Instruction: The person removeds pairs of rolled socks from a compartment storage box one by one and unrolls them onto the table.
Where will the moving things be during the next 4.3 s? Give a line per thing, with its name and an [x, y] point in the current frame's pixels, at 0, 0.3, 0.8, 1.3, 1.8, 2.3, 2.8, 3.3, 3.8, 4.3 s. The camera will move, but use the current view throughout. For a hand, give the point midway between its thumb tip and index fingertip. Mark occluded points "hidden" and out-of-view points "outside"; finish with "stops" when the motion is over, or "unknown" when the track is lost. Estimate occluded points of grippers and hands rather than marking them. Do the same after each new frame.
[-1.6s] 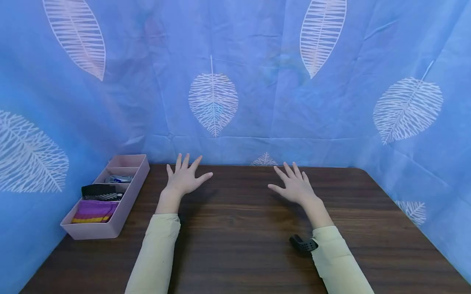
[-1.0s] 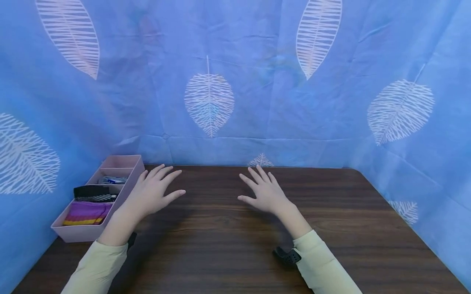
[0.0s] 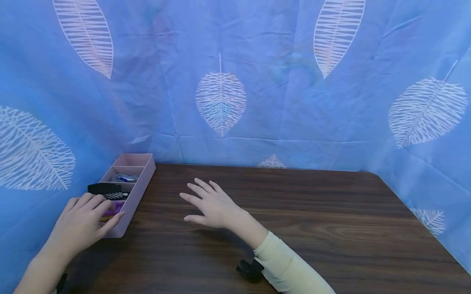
maroon sock with purple and yellow stripes: [113, 210] [113, 210] [113, 210] [113, 210] [95, 213] [95, 211] [96, 211] [96, 208] [94, 193] [129, 188]
left hand: [123, 215] [117, 220] [115, 224] [111, 225] stops
right hand: [188, 206] [172, 207] [145, 205] [123, 207] [117, 214] [117, 214] [114, 216] [116, 212] [122, 193] [154, 186]

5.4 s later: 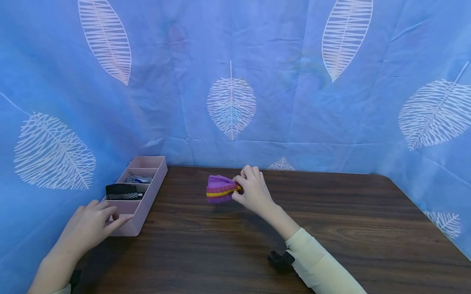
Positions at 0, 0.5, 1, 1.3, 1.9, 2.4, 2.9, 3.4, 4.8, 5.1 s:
maroon sock with purple and yellow stripes: [221, 189] [246, 192] [257, 201] [258, 206] [260, 217] [262, 218] [263, 217] [263, 215] stops
left hand: [130, 221] [151, 213] [195, 192] [222, 183] [248, 191] [262, 203] [265, 210] [267, 209] [267, 198] [260, 192]
right hand: [240, 188] [265, 187] [275, 202] [277, 211] [284, 215] [283, 220] [271, 241] [269, 246] [280, 256] [281, 258]

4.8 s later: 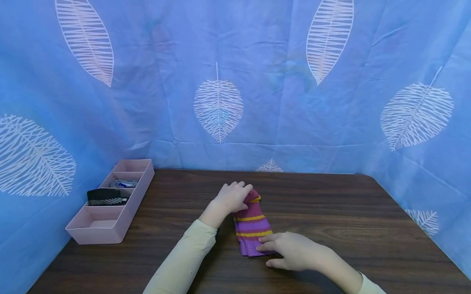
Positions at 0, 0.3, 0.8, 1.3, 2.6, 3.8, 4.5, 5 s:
maroon sock with purple and yellow stripes: [250, 218] [250, 216] [249, 215] [248, 214] [246, 209] [247, 212] [253, 212] [263, 222]
left hand: [255, 200] [248, 194] [244, 187] [245, 186] [235, 173] [225, 196] [226, 235] [247, 261]
right hand: [267, 258] [268, 260] [267, 260] [267, 260] [269, 260] [285, 247] [297, 220] [293, 203]

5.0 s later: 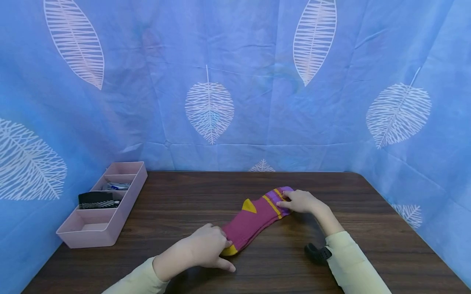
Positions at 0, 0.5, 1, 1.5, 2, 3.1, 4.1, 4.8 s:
maroon sock with purple and yellow stripes: [255, 220] [269, 227] [285, 229] [304, 226] [324, 221] [329, 222] [339, 222] [361, 218]
maroon sock with purple and yellow stripes: hidden hidden hidden hidden hidden [327, 225] [337, 225] [360, 222]
left hand: [239, 258] [261, 286] [289, 288] [314, 287] [340, 281] [325, 215] [336, 214] [358, 214]
right hand: [284, 201] [286, 201] [292, 201] [312, 198] [332, 195] [357, 225] [362, 247] [387, 243]

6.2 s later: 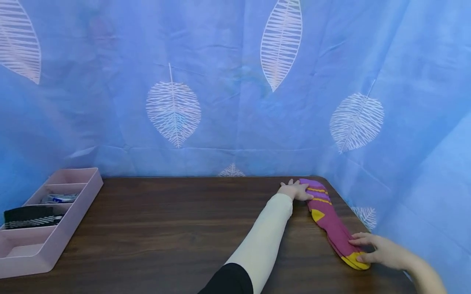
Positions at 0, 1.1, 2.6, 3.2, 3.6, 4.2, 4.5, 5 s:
maroon sock with purple and yellow stripes: [330, 221] [329, 220] [331, 221] [331, 220] [331, 220] [328, 217] [320, 207] [302, 201]
right hand: [358, 248] [354, 246] [375, 256] [376, 255] [373, 252] [367, 248] [358, 246] [328, 241]

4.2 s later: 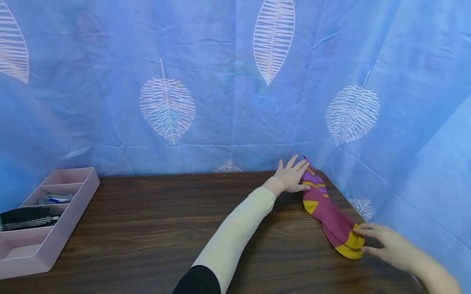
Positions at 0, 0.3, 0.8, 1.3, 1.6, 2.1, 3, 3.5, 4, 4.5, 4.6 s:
maroon sock with purple and yellow stripes: [324, 211] [315, 201] [297, 196] [284, 200] [282, 202] [289, 214] [287, 213] [287, 214] [283, 212] stops
right hand: [362, 240] [353, 239] [323, 234] [301, 240] [302, 242] [317, 254] [304, 262] [307, 256] [306, 238] [286, 221] [280, 219]

